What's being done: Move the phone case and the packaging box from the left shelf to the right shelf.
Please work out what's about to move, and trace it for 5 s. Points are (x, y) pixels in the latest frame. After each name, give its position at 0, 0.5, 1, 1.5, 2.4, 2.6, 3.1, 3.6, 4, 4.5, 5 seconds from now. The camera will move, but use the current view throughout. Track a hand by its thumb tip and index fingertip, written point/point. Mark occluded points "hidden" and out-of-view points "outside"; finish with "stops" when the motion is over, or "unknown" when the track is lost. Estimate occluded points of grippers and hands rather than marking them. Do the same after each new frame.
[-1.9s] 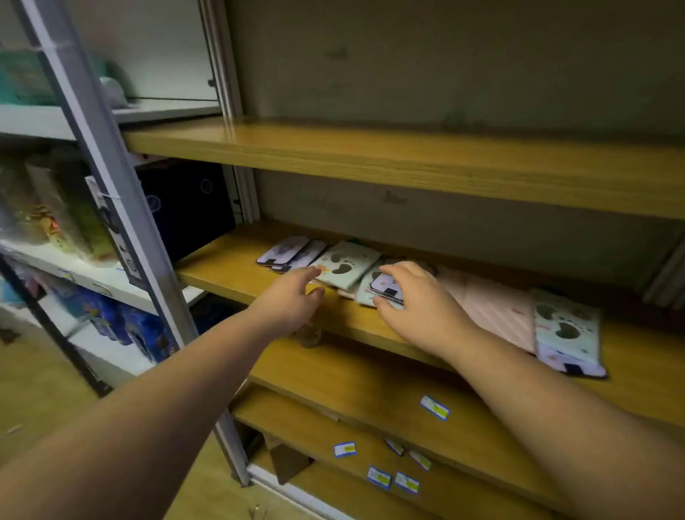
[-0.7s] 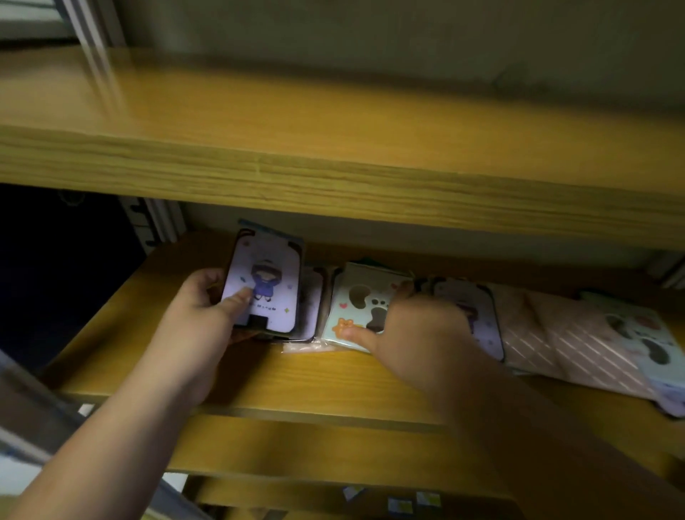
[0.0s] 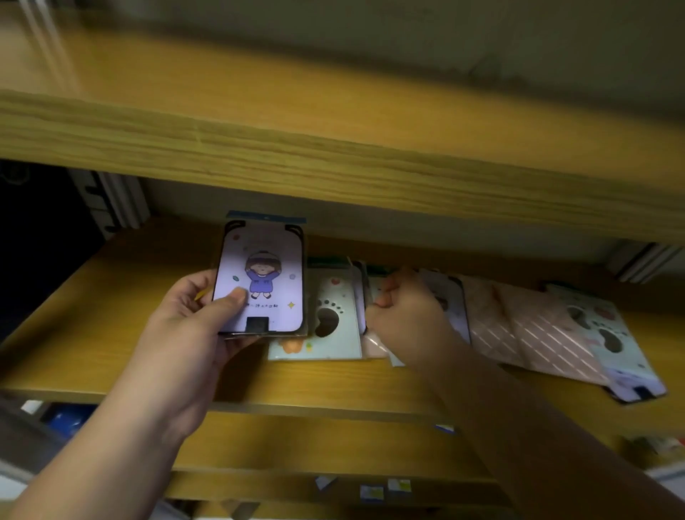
purple cartoon phone case: (261, 276) (266, 301) (327, 306) outside outside outside outside outside outside stops
green footprint package with orange bear: (321, 313) (331, 313) (407, 315) outside outside outside outside outside outside outside outside
left hand: (240, 293)/(236, 273) (248, 318)/(236, 296) (312, 335)/(302, 307) outside outside outside outside outside outside outside outside
right hand: (369, 301)/(378, 294) (327, 339)/(352, 341) (440, 339)/(430, 328) outside outside outside outside outside outside outside outside

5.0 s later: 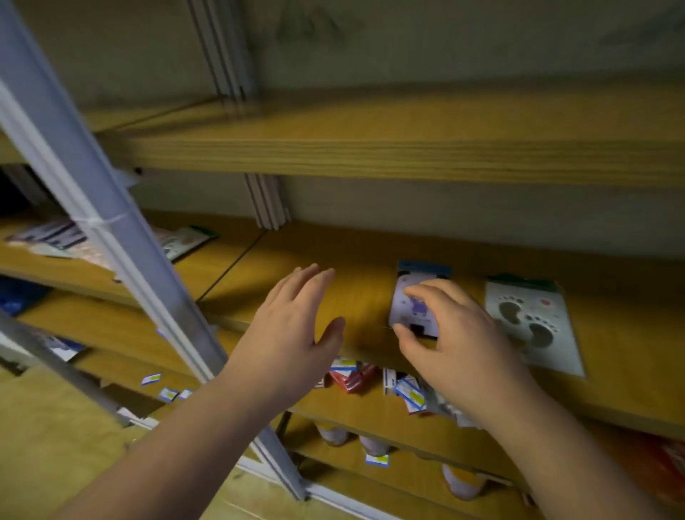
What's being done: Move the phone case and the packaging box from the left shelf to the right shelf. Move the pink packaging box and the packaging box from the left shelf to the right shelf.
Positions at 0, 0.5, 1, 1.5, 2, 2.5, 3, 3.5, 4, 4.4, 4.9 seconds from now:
pink quilted package: hidden (125, 246) (125, 246) (125, 246) (128, 245) (108, 240) (93, 232) (90, 235) (32, 260) (17, 340) (195, 366)
green footprint package with pink BEAR lettering: (182, 242) (182, 242) (182, 242) (182, 242) (182, 242) (174, 253) (184, 254) (156, 247) (77, 265) (29, 363) (235, 431)
left hand: (344, 318)/(331, 263) (38, 351)/(57, 295) outside (20, 261)/(29, 238) (102, 250)/(107, 227) (86, 233)/(92, 222) (67, 226)/(72, 217) (61, 233)/(69, 224) outside/(9, 255) outside (148, 369)/(164, 337)
right hand: (397, 325)/(403, 288) (118, 345)/(129, 303) outside (55, 259)/(69, 238) (98, 249)/(116, 231) (126, 256)/(153, 244) (134, 255)/(173, 261) (127, 241)/(139, 238) (46, 270)/(47, 259) outside/(1, 361) (247, 483)/(248, 451)

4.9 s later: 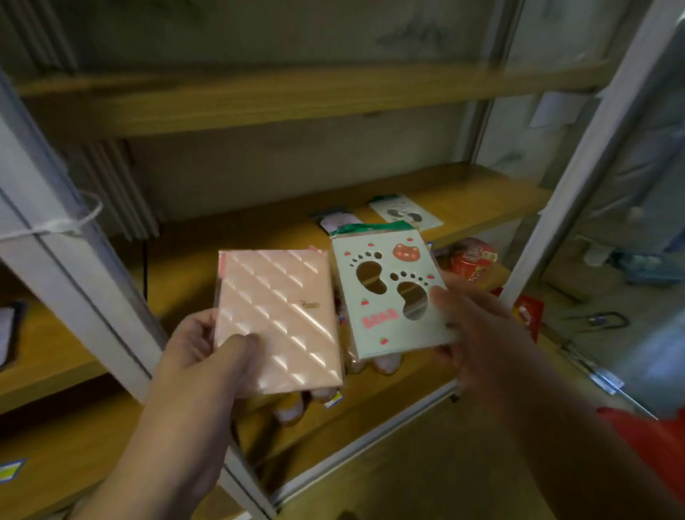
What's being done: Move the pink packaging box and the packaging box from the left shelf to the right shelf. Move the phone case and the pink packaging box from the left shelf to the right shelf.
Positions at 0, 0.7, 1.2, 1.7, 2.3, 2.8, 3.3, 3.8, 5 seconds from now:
pink quilted package: (278, 319) (346, 226) (372, 209) (440, 197) (480, 195) stops
green footprint package with pink BEAR lettering: (390, 289) (430, 209) (414, 212) (409, 209) stops
left hand: (256, 334)/(243, 307) (343, 223)/(331, 210) (385, 202)/(368, 195) (454, 193)/(441, 188) (502, 175)/(478, 173) (480, 187)/(454, 179) (403, 227)/(373, 212) (141, 412)/(81, 376) outside
right hand: (430, 289)/(416, 280) (451, 202)/(442, 204) (432, 203)/(432, 200) (503, 184)/(499, 166) (541, 183)/(534, 165) (496, 186)/(486, 170) (422, 216)/(412, 197) (208, 357)/(187, 320) outside

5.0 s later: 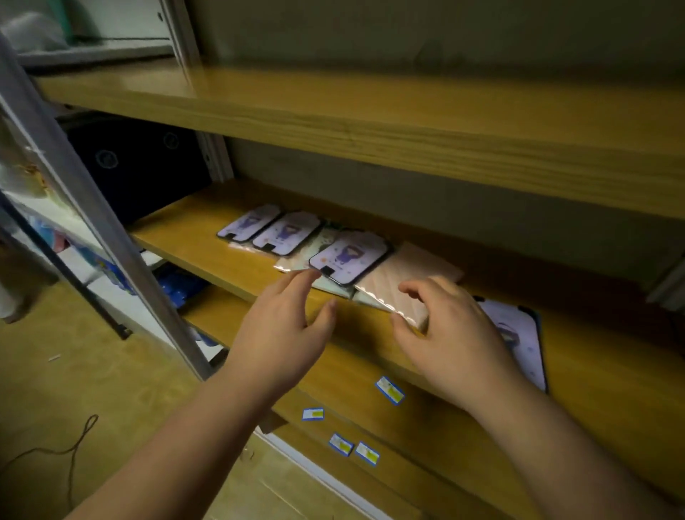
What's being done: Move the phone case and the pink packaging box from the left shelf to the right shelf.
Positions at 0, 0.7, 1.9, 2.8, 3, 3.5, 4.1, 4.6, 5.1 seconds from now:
purple cartoon phone case: (349, 255) (336, 244) (327, 241) outside outside hidden outside outside outside
pink quilted package: (409, 279) (405, 276) (437, 290) outside hidden hidden hidden hidden hidden
left hand: (338, 300)/(321, 262) (339, 255)/(322, 228) (313, 242)/(314, 231) outside/(488, 516) outside unknown
right hand: (394, 313)/(398, 283) (377, 281)/(396, 261) (428, 294)/(429, 289) outside unknown

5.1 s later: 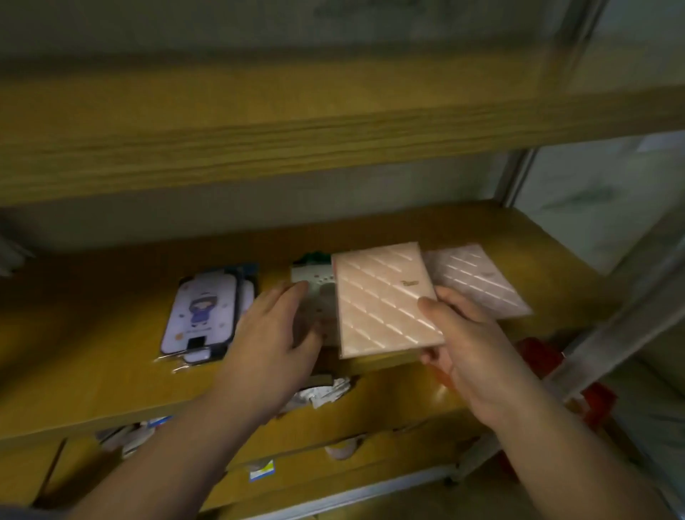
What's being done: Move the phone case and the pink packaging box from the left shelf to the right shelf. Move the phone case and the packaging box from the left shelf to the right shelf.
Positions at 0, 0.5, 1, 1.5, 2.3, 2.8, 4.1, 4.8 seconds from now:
pink quilted package: (386, 299) (490, 275) (485, 276) (496, 272) stops
left hand: (317, 324)/(304, 280) (441, 309)/(423, 261) (446, 298)/(420, 245) (370, 313)/(346, 260) outside unknown
right hand: (419, 303)/(414, 287) (526, 274)/(516, 270) (520, 276)/(525, 256) (418, 280)/(415, 244) outside outside outside outside

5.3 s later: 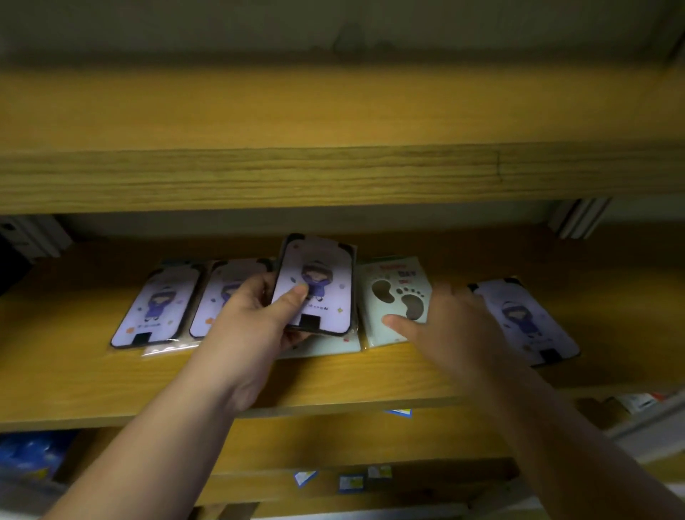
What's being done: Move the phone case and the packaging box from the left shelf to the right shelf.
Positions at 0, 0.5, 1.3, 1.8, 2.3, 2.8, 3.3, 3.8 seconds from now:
purple cartoon phone case: (315, 284) (297, 288) (461, 353) outside outside outside outside outside
green footprint package with HAPPY DAY lettering: (396, 300) (403, 298) (618, 351) outside outside outside outside outside
left hand: (302, 285)/(300, 275) (282, 297)/(282, 285) (451, 364)/(451, 336) outside outside outside outside outside
right hand: (385, 317)/(433, 292) (413, 296)/(418, 287) (665, 377)/(650, 352) outside outside outside outside outside

